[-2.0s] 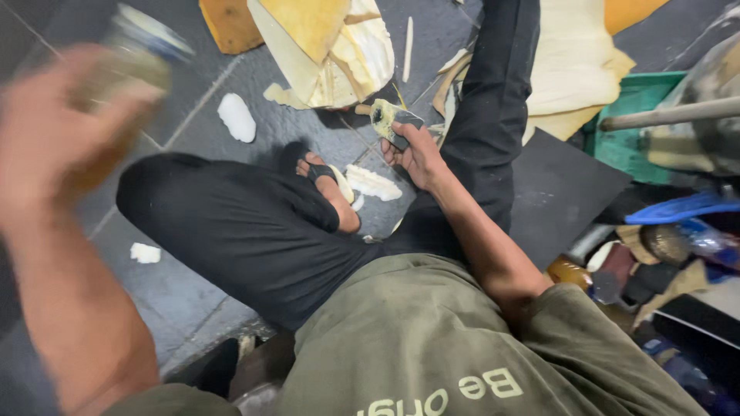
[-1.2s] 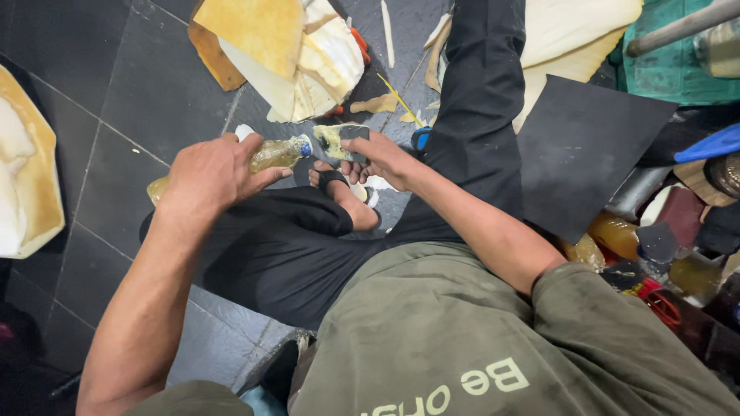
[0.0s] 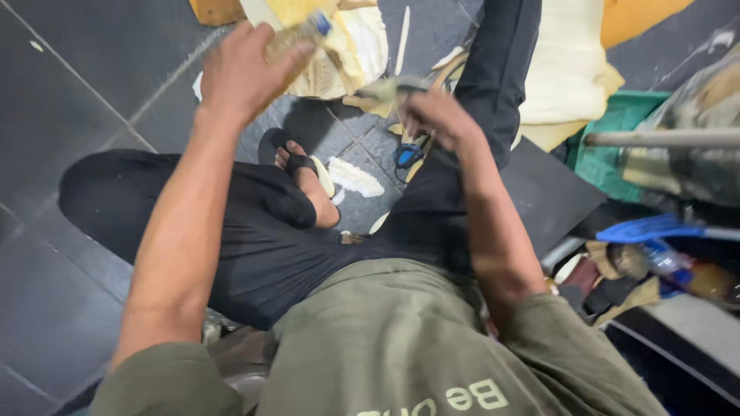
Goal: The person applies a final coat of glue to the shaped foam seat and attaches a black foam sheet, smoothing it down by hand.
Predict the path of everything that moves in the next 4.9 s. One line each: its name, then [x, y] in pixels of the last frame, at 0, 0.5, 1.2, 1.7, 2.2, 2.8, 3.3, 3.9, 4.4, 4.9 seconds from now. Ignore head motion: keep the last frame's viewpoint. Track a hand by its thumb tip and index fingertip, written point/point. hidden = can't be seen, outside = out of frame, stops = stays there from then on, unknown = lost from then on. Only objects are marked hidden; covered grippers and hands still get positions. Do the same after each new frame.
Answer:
plastic bottle of amber glue: [275, 51] [255, 82] [260, 78] [261, 80] [239, 74] [218, 105] [182, 40] [190, 67] [180, 61] [186, 68]
dark glue-crusted spreader: [395, 91] [394, 56] [389, 37] [395, 22] [396, 63] [337, 75] outside [312, 50] [312, 54] outside
left hand: [307, 48]/[267, 54] [252, 23]/[261, 39] [254, 26]/[258, 41] [264, 24]/[262, 35] [255, 61]/[239, 52] [279, 106]/[231, 107] [215, 20]/outside [237, 37]/[206, 52] [226, 33]/[198, 64] [239, 44]/[205, 71]
right hand: [400, 114]/[392, 111] [399, 92]/[404, 103] [389, 65]/[382, 70] [380, 48]/[379, 54] [391, 84]/[395, 74] [338, 87]/[336, 100] [317, 7]/[312, 2] [319, 70]/[322, 90] [307, 63]/[307, 57] outside

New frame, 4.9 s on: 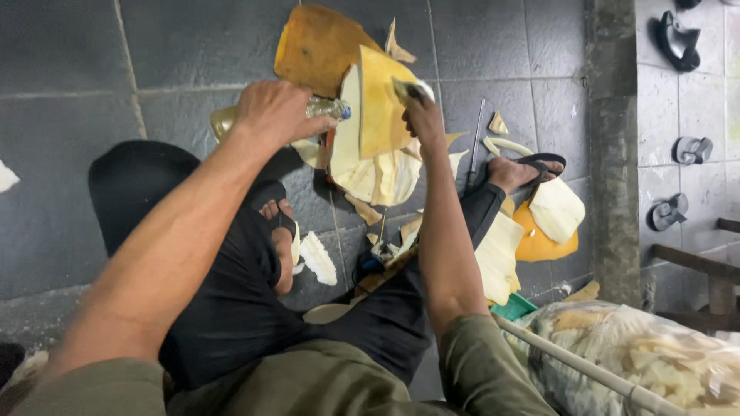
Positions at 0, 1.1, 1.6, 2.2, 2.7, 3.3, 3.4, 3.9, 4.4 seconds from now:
plastic bottle of amber glue: [281, 117] [316, 125] [307, 128] [299, 117] [288, 122] [285, 115] [292, 115] [284, 107] [289, 99]
dark glue-crusted spreader: [409, 90] [412, 144] [443, 112] [361, 159] [443, 116] [429, 104] [381, 114] [424, 91] [362, 112]
left hand: [336, 131]/[292, 127] [364, 143]/[330, 131] [359, 146]/[317, 130] [352, 130]/[311, 121] [342, 137]/[302, 129] [338, 128]/[304, 114] [343, 120]/[309, 116] [334, 113]/[304, 99] [339, 104]/[305, 93]
right hand: [405, 102]/[404, 92] [410, 158]/[395, 167] [444, 118]/[438, 122] [364, 174]/[361, 163] [437, 123]/[427, 134] [426, 107]/[428, 104] [383, 121]/[384, 113] [421, 98]/[412, 110] [362, 127]/[368, 139]

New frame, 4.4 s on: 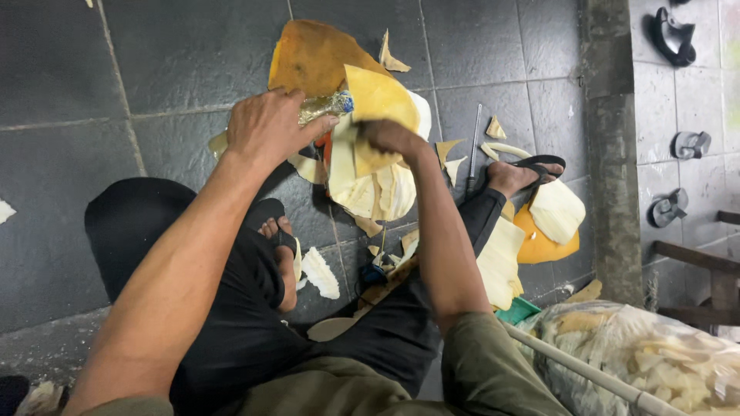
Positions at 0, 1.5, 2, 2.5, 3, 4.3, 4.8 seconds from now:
plastic bottle of amber glue: [284, 122] [287, 140] [286, 150] [290, 144] [299, 139] [286, 106] [304, 84]
dark glue-crusted spreader: [358, 128] [367, 187] [391, 198] [366, 191] [416, 99] [378, 128] [426, 103]
rounded yellow foam piece: [380, 112] [380, 112] [380, 112] [380, 112] [380, 112] [380, 112] [370, 130]
left hand: [335, 127]/[301, 114] [343, 148]/[300, 146] [340, 168]/[298, 156] [344, 157]/[303, 148] [351, 154]/[318, 144] [334, 106]/[300, 96] [341, 89]/[307, 86]
right hand: [359, 144]/[366, 154] [373, 202]/[372, 209] [388, 209]/[391, 224] [358, 204]/[369, 225] [415, 104]/[411, 98] [377, 144]/[375, 160] [338, 91]/[343, 83]

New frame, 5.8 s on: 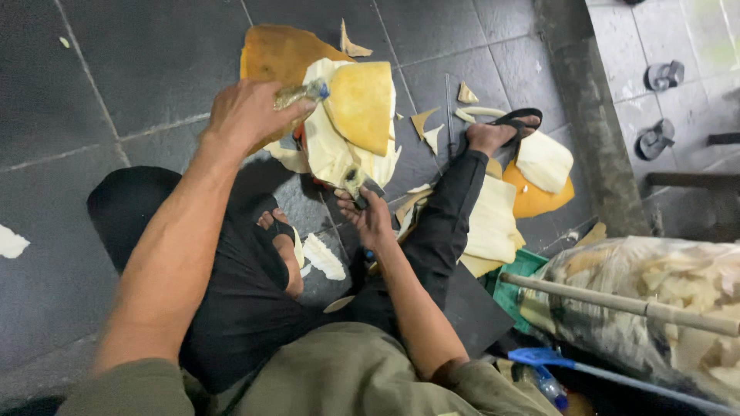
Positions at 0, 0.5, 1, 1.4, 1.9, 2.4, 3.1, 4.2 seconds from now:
plastic bottle of amber glue: [272, 106] [279, 169] [291, 154] [290, 128] [288, 123] [280, 122] [292, 118] [306, 139]
dark glue-crusted spreader: [361, 185] [364, 185] [364, 182] [406, 114] [391, 138] [394, 145] [361, 115] [395, 154]
left hand: [315, 111]/[283, 96] [326, 186]/[297, 169] [334, 167]/[301, 160] [329, 136]/[297, 136] [330, 131]/[302, 121] [326, 127]/[297, 121] [337, 123]/[306, 119] [353, 149]/[321, 144]
right hand: [362, 191]/[345, 197] [363, 190]/[351, 196] [364, 188]/[357, 196] [406, 120]/[400, 121] [400, 150]/[391, 148] [404, 155]/[392, 147] [362, 124]/[350, 113] [391, 169]/[385, 175]

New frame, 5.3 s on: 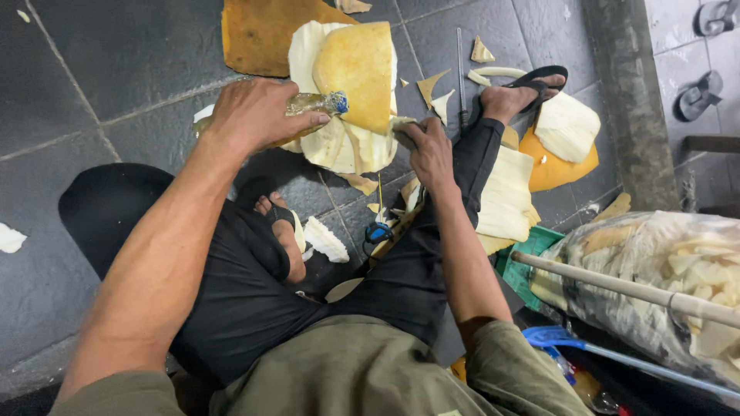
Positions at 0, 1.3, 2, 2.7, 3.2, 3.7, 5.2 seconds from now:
plastic bottle of amber glue: [277, 113] [266, 98] [326, 105] [216, 49] [102, 245] [122, 259] hidden
dark glue-crusted spreader: [404, 127] [332, 105] [430, 98] [156, 33] [60, 221] [80, 255] hidden
left hand: [326, 125]/[285, 117] [317, 103]/[281, 92] [346, 136]/[332, 104] [232, 33]/outside [107, 227]/[55, 235] [127, 253]/[72, 265] unknown
right hand: [404, 140]/[398, 132] [338, 114]/[326, 98] [430, 123]/[434, 103] [454, 211]/[464, 184] [449, 231]/[473, 215] [444, 230]/[466, 211] [504, 309]/[534, 304]

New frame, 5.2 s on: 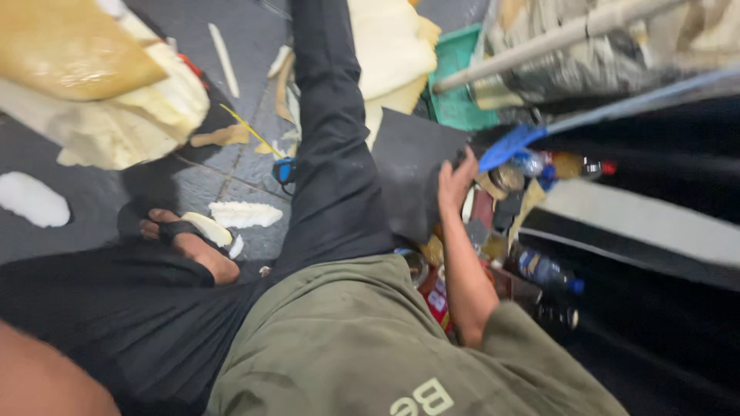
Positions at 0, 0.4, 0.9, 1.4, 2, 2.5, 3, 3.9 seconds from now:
rounded yellow foam piece: [69, 46] [69, 46] [69, 46] [69, 46] [79, 39] outside outside outside
black rectangular foam sheet: [416, 171] [420, 168] outside [233, 200] [332, 6] [326, 137] [279, 41] outside
right hand: [449, 165]/[473, 142] [438, 175]/[444, 166] [456, 101]/[448, 49] [291, 192]/[275, 177] [382, 44]/[380, 34] [369, 115]/[356, 84] [326, 33]/[352, 16] [321, 75]/[309, 44]

